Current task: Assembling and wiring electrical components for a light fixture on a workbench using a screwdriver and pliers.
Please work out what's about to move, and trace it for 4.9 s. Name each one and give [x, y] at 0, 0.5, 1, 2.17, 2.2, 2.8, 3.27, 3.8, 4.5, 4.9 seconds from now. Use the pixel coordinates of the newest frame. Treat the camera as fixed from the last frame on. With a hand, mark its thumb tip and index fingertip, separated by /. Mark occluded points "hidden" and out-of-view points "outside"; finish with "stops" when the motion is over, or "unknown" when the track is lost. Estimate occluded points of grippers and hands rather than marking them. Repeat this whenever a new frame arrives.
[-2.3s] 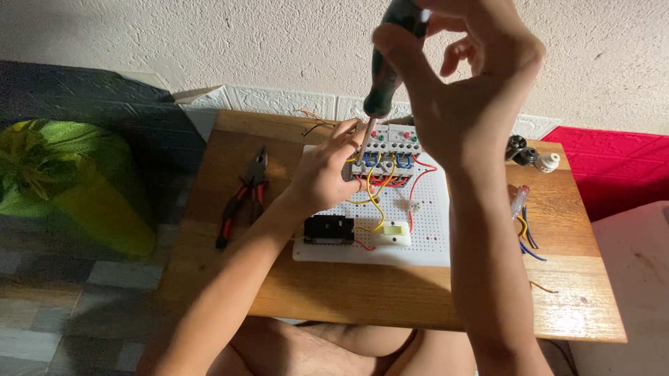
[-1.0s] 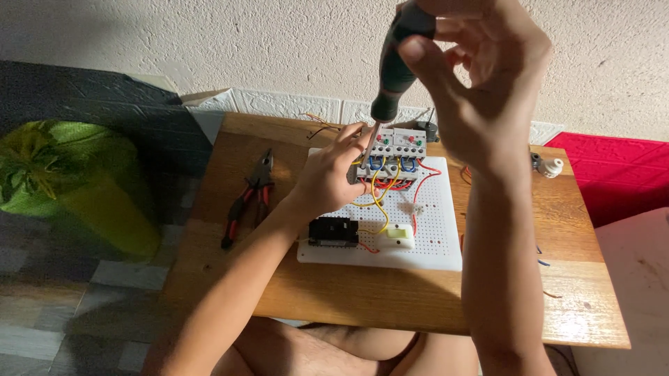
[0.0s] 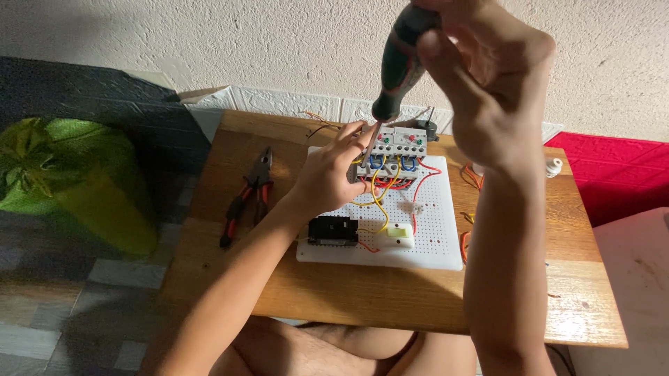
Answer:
right hand: [422, 34]/[416, 2] [414, 44]/[407, 6] [398, 50]/[402, 12] [404, 44]/[420, 1] [408, 46]/[422, 2] [393, 48]/[417, 10] [407, 41]/[420, 14] [409, 42]/[424, 15] [418, 49]/[430, 13] [398, 36]/[427, 16]

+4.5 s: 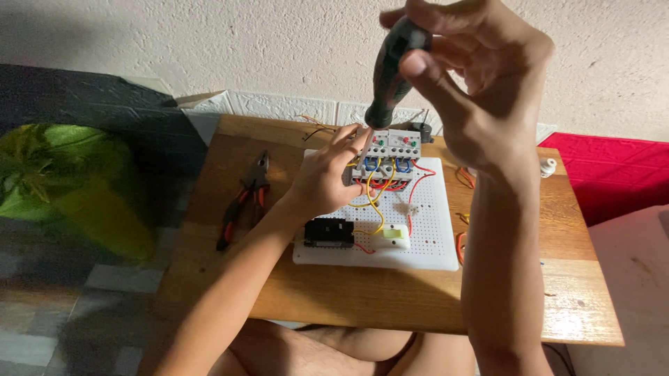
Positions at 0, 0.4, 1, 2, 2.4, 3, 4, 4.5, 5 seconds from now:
green-handled screwdriver: [386, 97] [389, 94] [389, 93] [372, 103] [374, 101] [385, 95] [379, 95] [387, 98] [389, 85]
right hand: [405, 53]/[416, 18] [387, 40]/[414, 21] [390, 42]/[415, 14] [379, 64]/[398, 30] [369, 57]/[395, 28] [398, 58]/[397, 11] [375, 63]/[393, 7] [390, 65]/[397, 9] [371, 63]/[392, 10]

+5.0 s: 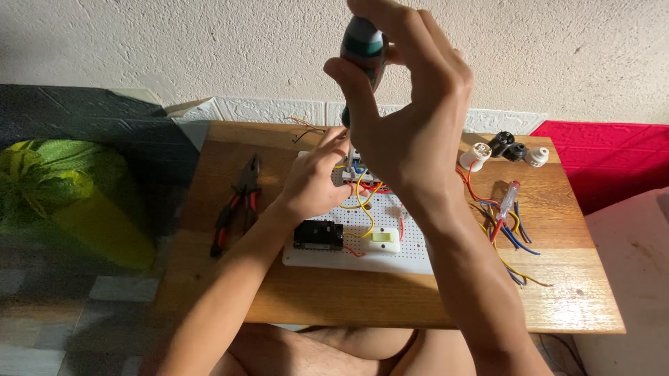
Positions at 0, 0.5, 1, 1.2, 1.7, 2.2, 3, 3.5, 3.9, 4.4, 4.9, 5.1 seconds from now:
green-handled screwdriver: [358, 84] [374, 79] [361, 96] [362, 96] [365, 86] [365, 92] [585, 92] [538, 134] [491, 176] [416, 241] [376, 306] [384, 311]
right hand: [338, 62]/[352, 8] [329, 45]/[379, 19] [357, 61]/[365, 10] [353, 61]/[368, 12] [344, 53]/[377, 6] [335, 61]/[376, 13] [649, 37]/[628, 54] unknown

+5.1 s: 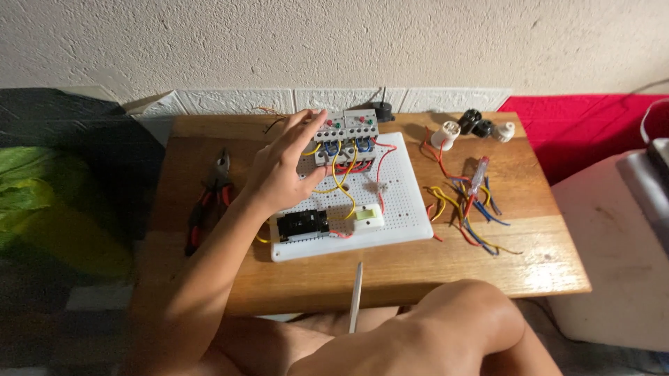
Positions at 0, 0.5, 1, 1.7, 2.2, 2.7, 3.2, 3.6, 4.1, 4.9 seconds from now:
green-handled screwdriver: [355, 301] [252, 331] [467, 275] [524, 241] [504, 241] [514, 236] [511, 231] [531, 249] [533, 251] [581, 256]
left hand: [323, 167]/[327, 112] [291, 147]/[299, 106] [291, 142]/[288, 113] [304, 144]/[306, 121] [298, 141]/[301, 118] [297, 141]/[300, 115] [298, 141]/[301, 117] [300, 143]/[303, 116] [303, 144]/[305, 117] [329, 170]/[317, 125]
right hand: outside/[177, 352] [212, 320]/[154, 241] [422, 265]/[425, 219] [494, 256]/[506, 223] [487, 251]/[484, 224] [495, 243]/[494, 219] [491, 241]/[492, 216] [503, 263]/[503, 231] [510, 257]/[510, 227] [552, 259]/[555, 226]

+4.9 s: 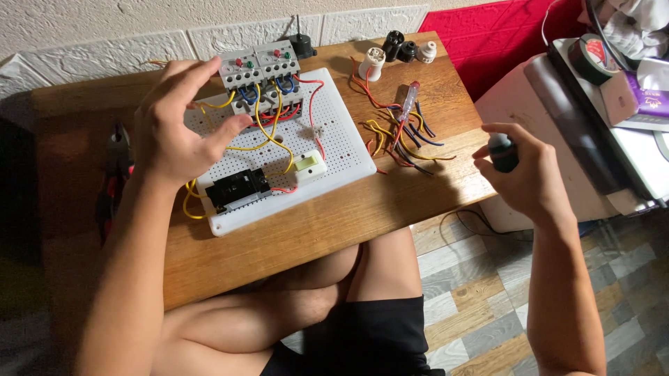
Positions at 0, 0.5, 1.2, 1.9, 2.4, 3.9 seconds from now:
green-handled screwdriver: [503, 154] [479, 152] [476, 145] [475, 120] [403, 96] [307, 106]
white pegboard with wired electrical components: [280, 149] [280, 149] [280, 149] [279, 151] [269, 153] [251, 151]
left hand: [248, 116]/[219, 61] [249, 128]/[226, 54] [249, 111]/[225, 54] [230, 89]/[225, 50] [223, 84]/[214, 39] [278, 128]/[265, 111]
right hand: [480, 162]/[480, 131] [452, 161]/[459, 133] [449, 154]/[454, 127] [454, 128]/[451, 109] [396, 108]/[390, 91] [290, 129]/[278, 109]

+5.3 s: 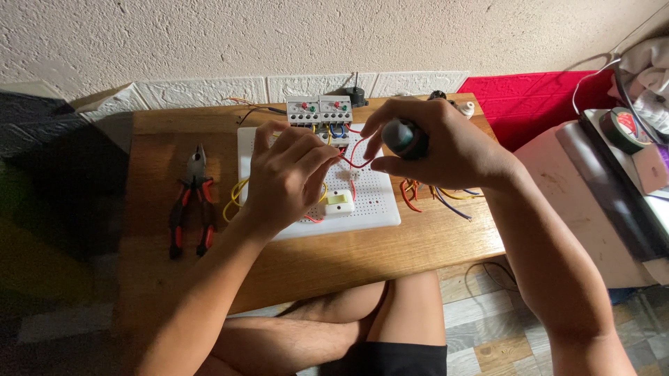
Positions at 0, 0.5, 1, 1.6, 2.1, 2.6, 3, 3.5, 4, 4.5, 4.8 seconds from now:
green-handled screwdriver: [406, 139] [409, 133] [406, 137] [386, 136] [399, 130] [384, 143] [393, 131] [411, 72] [407, 54] [433, 47] [428, 122]
short red wire: [356, 166] [358, 166] [357, 166] [348, 159] [349, 154] [352, 165] [348, 160] stops
left hand: [339, 153]/[336, 157] [338, 154]/[337, 159] [339, 154]/[338, 160] [351, 165]/[346, 167] [345, 162]/[341, 167] [350, 168]/[348, 169] [346, 167]/[344, 169] [340, 162]/[336, 171] [346, 161]/[339, 163] stops
right hand: [372, 164]/[364, 139] [374, 157]/[371, 127] [375, 157]/[365, 127] [355, 151]/[347, 120] [361, 159]/[353, 111] [357, 163]/[339, 126] [358, 159]/[349, 109] [379, 12]/[383, 5] outside/[387, 4] outside [433, 77]/[422, 61]

